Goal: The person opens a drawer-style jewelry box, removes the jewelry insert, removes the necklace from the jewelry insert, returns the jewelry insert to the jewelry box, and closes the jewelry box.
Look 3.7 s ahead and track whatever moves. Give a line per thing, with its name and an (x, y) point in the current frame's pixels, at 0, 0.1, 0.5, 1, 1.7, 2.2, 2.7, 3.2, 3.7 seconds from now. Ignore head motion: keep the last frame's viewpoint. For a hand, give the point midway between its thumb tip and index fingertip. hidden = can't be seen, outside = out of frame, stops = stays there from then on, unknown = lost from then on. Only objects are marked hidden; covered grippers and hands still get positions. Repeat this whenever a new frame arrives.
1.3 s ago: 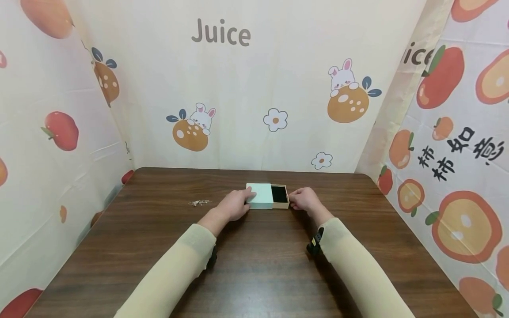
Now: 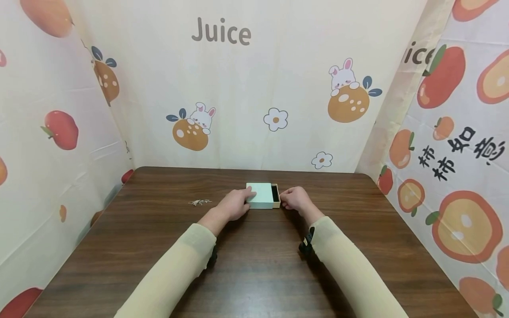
mint green drawer-style jewelry box: (261, 195) (261, 195) (261, 196) (260, 195) (260, 195) (260, 195) (259, 195) (260, 194) (251, 185)
left hand: (253, 199) (253, 199) (253, 199) (253, 199) (253, 199) (254, 199) (254, 200) (265, 203) (264, 200)
right hand: (281, 199) (280, 199) (280, 199) (278, 200) (276, 201) (276, 201) (277, 201) (287, 195) (290, 194)

